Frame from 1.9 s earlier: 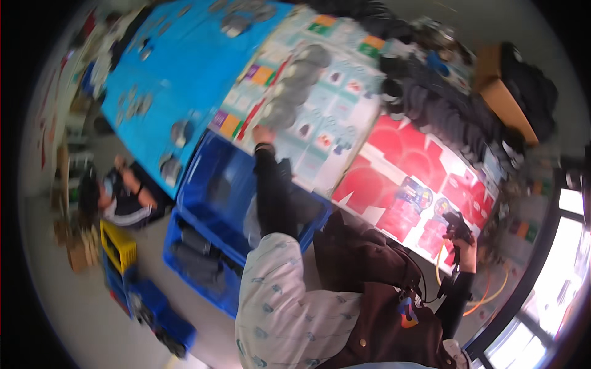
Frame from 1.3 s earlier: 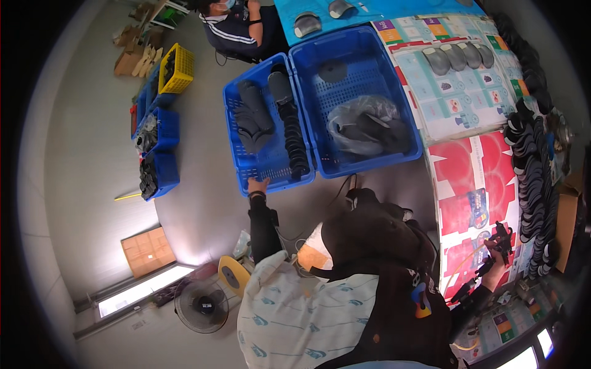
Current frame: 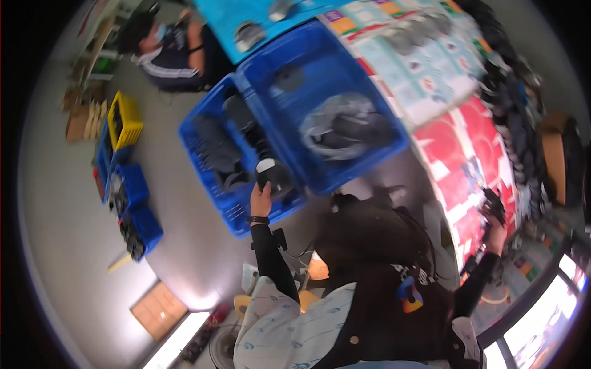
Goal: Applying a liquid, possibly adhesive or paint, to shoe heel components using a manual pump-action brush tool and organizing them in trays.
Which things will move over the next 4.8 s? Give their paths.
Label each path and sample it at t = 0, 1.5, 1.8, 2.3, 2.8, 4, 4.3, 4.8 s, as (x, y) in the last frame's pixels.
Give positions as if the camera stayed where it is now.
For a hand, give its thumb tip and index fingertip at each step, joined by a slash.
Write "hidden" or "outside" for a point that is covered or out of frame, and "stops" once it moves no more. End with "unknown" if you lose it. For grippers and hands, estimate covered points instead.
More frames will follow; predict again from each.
black spray gun with hoses: (493, 206) (487, 196) (486, 187) (485, 185) (485, 192) (480, 193) (479, 191) (476, 182)
dark grey shoe heel piece: (272, 176) (463, 167) (459, 168) (456, 166) (459, 167) (455, 165) (455, 165) (376, 48)
left hand: (269, 182)/(268, 176) (455, 161)/(450, 156) (453, 158)/(448, 154) (451, 158)/(446, 154) (457, 162)/(449, 154) (452, 158)/(446, 150) (452, 160)/(448, 150) (443, 136)/(440, 133)
right hand: (488, 216)/(486, 207) (485, 204)/(484, 200) (487, 192)/(484, 190) (487, 190)/(482, 189) (488, 197)/(483, 196) (480, 201)/(477, 199) (477, 200)/(475, 192) (476, 188)/(475, 182)

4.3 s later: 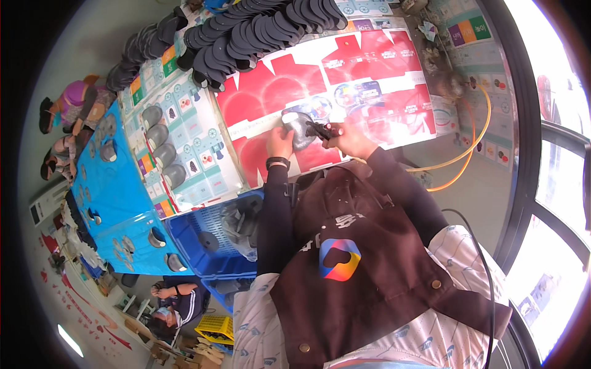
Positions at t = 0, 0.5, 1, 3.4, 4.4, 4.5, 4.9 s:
black spray gun with hoses: (322, 131) (313, 127) (311, 122) (329, 114) (330, 148) (333, 147) (366, 130)
dark grey shoe heel piece: (298, 129) (183, 196) stops
dark grey shoe heel piece: hidden hidden hidden hidden (257, 287) (255, 280) (289, 150)
left hand: (291, 131)/(282, 130) (263, 140)/(262, 138) (249, 151)/(248, 148) (292, 290)/(299, 288) (267, 268)/(264, 264) (263, 260)/(261, 257) (285, 142)/(280, 147)
right hand: (328, 145)/(325, 133) (318, 134)/(314, 123) (319, 135)/(313, 127) (343, 124)/(335, 124) (341, 159)/(333, 155) (343, 157)/(334, 154) (372, 142)/(366, 127)

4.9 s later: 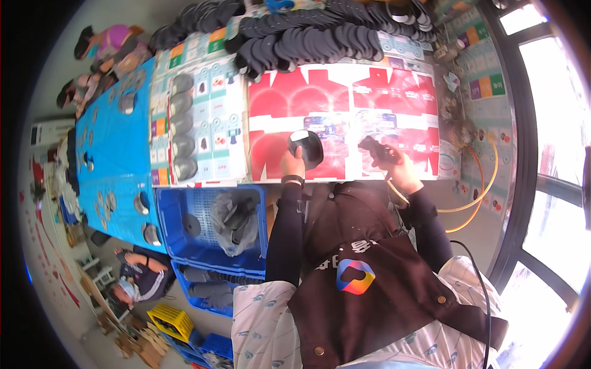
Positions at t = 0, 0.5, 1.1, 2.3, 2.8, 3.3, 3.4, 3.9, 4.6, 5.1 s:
black spray gun with hoses: (379, 151) (358, 139) (350, 131) (353, 144) (355, 148) (352, 147) (350, 143) (341, 129) (342, 131) (355, 135)
dark grey shoe heel piece: (306, 149) (327, 131) (326, 130) (328, 131) (331, 130) (329, 130) (327, 130) (324, 130) stops
left hand: (300, 146)/(294, 150) (319, 134)/(313, 134) (316, 136)/(314, 132) (314, 133)/(312, 131) (318, 132)/(315, 131) (322, 133)/(313, 130) (316, 131)/(307, 127) (298, 130)/(296, 129) (280, 130)/(280, 130) (303, 130)/(301, 134)
right hand: (382, 163)/(380, 150) (360, 148)/(360, 141) (351, 132)/(351, 133) (357, 152)/(355, 147) (359, 154)/(358, 151) (359, 150)/(358, 150) (355, 155)/(353, 153) (348, 133)/(344, 132) (344, 140)/(341, 127) (362, 146)/(358, 140)

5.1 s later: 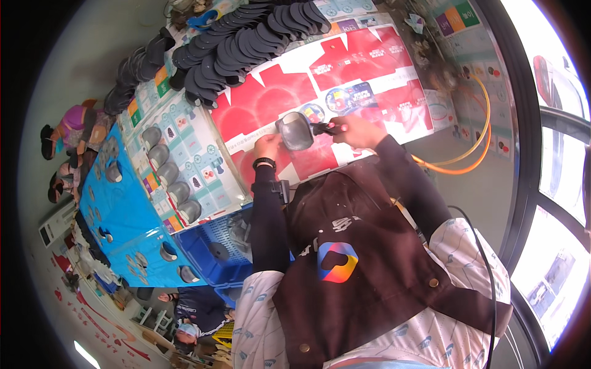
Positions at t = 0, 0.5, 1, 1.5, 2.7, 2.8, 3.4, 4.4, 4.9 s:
black spray gun with hoses: (328, 128) (354, 107) (358, 114) (323, 115) (315, 156) (320, 156) (307, 185) (330, 150) (314, 169)
dark grey shoe heel piece: (295, 131) (214, 135) (174, 120) (167, 141) stops
dark grey shoe heel piece: hidden hidden hidden hidden (316, 299) (310, 300) (310, 251) (329, 171) (317, 186)
left hand: (279, 134)/(279, 138) (213, 143)/(213, 141) (173, 127)/(174, 125) (288, 296)/(294, 293) (313, 305)/(314, 303) (308, 307)/(309, 303) (305, 256)/(289, 242) (254, 327)/(260, 330) (263, 318)/(267, 317)
right hand: (339, 138)/(333, 131) (361, 118)/(352, 109) (365, 129)/(355, 116) (341, 125)/(330, 124) (330, 161)/(322, 158) (333, 162)/(324, 158) (315, 192)/(309, 183) (339, 166)/(324, 146) (326, 182)/(298, 162)

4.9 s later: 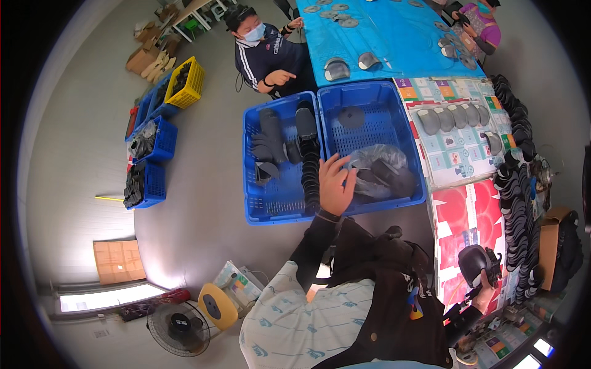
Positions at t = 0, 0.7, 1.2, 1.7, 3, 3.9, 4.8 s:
black spray gun with hoses: (492, 267) (487, 268) (489, 272) (489, 268) (491, 273) (483, 267) (489, 294)
dark grey shoe heel piece: (474, 265) (468, 266) (469, 269) (465, 260) (472, 266) (460, 264) (462, 235)
left hand: (353, 172)/(348, 177) (402, 216)/(397, 211) (378, 181)/(380, 172) (348, 176)/(351, 158) (408, 147)/(409, 91) (449, 253)/(458, 222) (461, 233)/(462, 224)
right hand: (483, 273)/(495, 256) (479, 273)/(487, 262) (479, 277)/(487, 266) (476, 275)/(484, 262) (481, 275)/(489, 263) (474, 270)/(481, 258) (474, 291)/(474, 288)

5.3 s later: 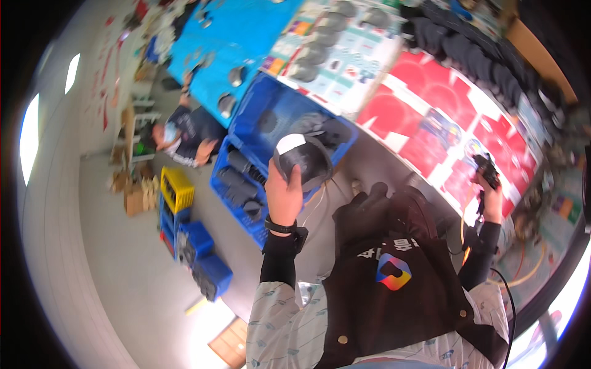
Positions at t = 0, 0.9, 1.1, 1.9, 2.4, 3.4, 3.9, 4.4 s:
black spray gun with hoses: (486, 170) (451, 157) (477, 179) (486, 215) stops
dark grey shoe heel piece: (303, 161) (386, 150) (398, 155) (314, 141) (291, 139) (330, 135) (334, 140) (352, 133)
left hand: (296, 166)/(282, 153) (379, 156)/(373, 135) (393, 158)/(388, 140) (313, 149)/(306, 133) (296, 147)/(286, 138) (241, 208)/(236, 207) (330, 150)/(328, 144) (350, 142)/(345, 138)
right hand: (481, 179)/(479, 170) (445, 165)/(447, 159) (473, 187)/(481, 181) (325, 144)/(335, 95) (304, 143)/(306, 125) (333, 144)/(336, 129) (343, 145)/(347, 134) (360, 139)/(368, 128)

